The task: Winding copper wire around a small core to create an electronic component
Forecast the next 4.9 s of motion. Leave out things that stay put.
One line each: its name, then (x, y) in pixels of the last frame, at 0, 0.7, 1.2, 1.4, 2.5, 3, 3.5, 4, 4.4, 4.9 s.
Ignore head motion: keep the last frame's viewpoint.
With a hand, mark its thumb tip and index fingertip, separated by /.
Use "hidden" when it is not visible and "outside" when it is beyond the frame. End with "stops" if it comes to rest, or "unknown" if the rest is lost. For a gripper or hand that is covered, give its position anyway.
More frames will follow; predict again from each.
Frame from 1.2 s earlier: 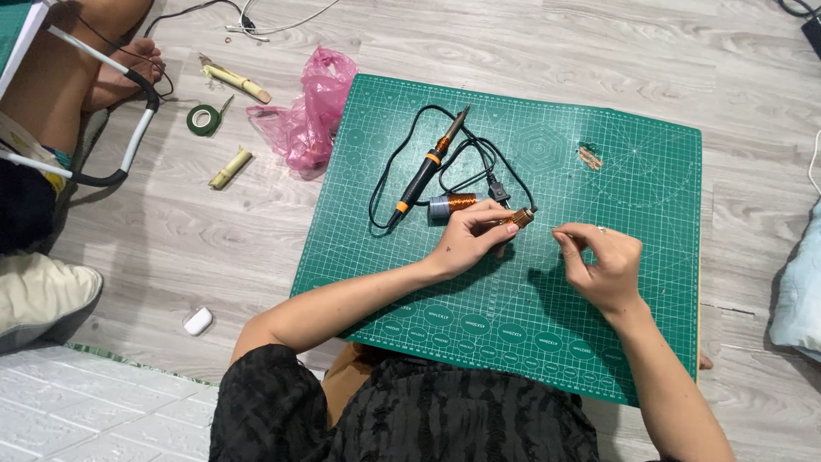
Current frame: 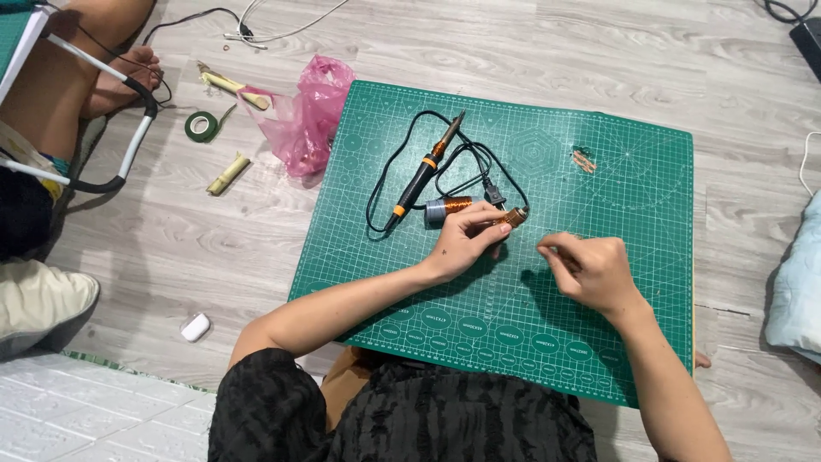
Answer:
dark motor armature core with copper windings: (505, 221) (517, 251) (522, 272) (519, 270) (499, 231) (516, 246) (520, 265) (522, 277) (516, 265) (509, 235)
small spool of copper wire: hidden hidden (588, 216) (594, 216) (562, 259) (570, 254) hidden hidden hidden (563, 263)
left hand: (509, 229)/(514, 213) (517, 260)/(527, 240) (517, 293)/(530, 234) (521, 292)/(532, 256) (514, 241)/(506, 212) (522, 260)/(524, 236) (525, 276)/(531, 258) (521, 293)/(537, 246) (524, 279)/(533, 258) (514, 243)/(516, 224)
right hand: (547, 242)/(544, 245) (551, 253)/(531, 247) (536, 238)/(553, 243) (543, 239)/(554, 242) (538, 251)/(527, 230) (549, 245)/(536, 242) (548, 240)/(549, 241) (539, 246)/(549, 245) (536, 251)/(547, 256) (538, 238)/(537, 244)

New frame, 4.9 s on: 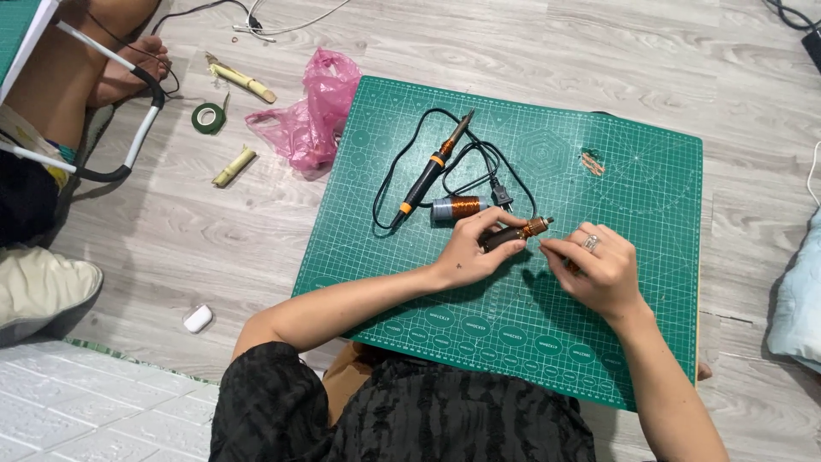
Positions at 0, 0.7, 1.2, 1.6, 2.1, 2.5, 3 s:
dark motor armature core with copper windings: (517, 235) (505, 219) stops
small spool of copper wire: (571, 264) (559, 242) (584, 234) (594, 238) (598, 218) (597, 235) (600, 232)
left hand: (522, 243)/(524, 223) (511, 224)/(509, 209) (512, 227)/(506, 212) (516, 229)/(508, 213) (512, 223)/(502, 210) stops
right hand: (546, 238)/(545, 245) (540, 240)/(539, 227) (568, 232)/(563, 234) (558, 231)/(578, 244) (583, 219)/(592, 204) (607, 223)/(599, 212) (590, 216)/(605, 197)

